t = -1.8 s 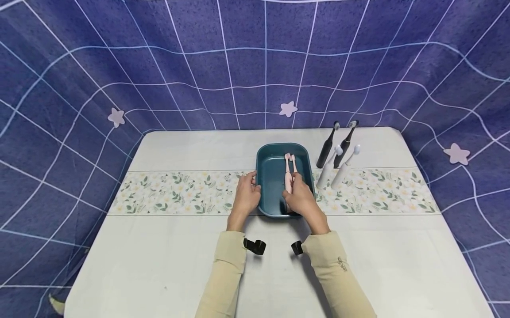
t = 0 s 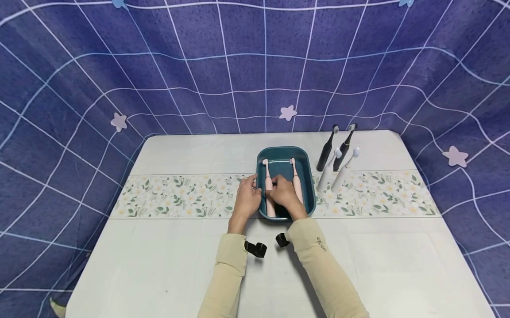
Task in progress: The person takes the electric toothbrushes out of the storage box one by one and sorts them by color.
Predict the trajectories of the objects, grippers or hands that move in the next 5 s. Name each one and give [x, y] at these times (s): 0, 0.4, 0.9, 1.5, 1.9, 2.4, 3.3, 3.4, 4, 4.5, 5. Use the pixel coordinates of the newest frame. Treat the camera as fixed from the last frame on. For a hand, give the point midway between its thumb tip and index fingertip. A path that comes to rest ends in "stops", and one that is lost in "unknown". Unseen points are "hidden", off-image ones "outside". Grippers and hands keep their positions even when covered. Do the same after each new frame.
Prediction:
pink electric toothbrush: [269, 187] [271, 185] [273, 178] [288, 175] [308, 175] [337, 183] [330, 190] stops
right hand: [264, 186] [266, 185] [269, 178] [283, 176] [304, 177] [332, 186] [327, 194] [326, 195] [326, 194] [341, 198] [321, 202]

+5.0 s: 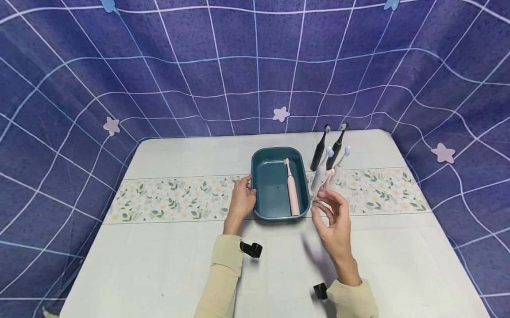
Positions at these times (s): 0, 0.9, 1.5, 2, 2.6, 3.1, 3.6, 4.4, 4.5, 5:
pink electric toothbrush: [292, 187] [290, 184] [281, 184] [269, 187] [264, 187] [261, 186] [262, 186] [268, 175] [268, 176] [280, 193]
right hand: [314, 201] [279, 181] [274, 183] [263, 187] [259, 187] [255, 189] [257, 189] [262, 178] [264, 178] [277, 199]

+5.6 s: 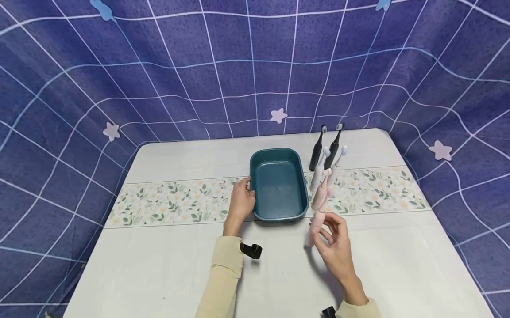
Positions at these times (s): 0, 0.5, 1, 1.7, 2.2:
pink electric toothbrush: [318, 221] [347, 195] [340, 188] stops
right hand: [314, 223] [341, 198] [336, 191] stops

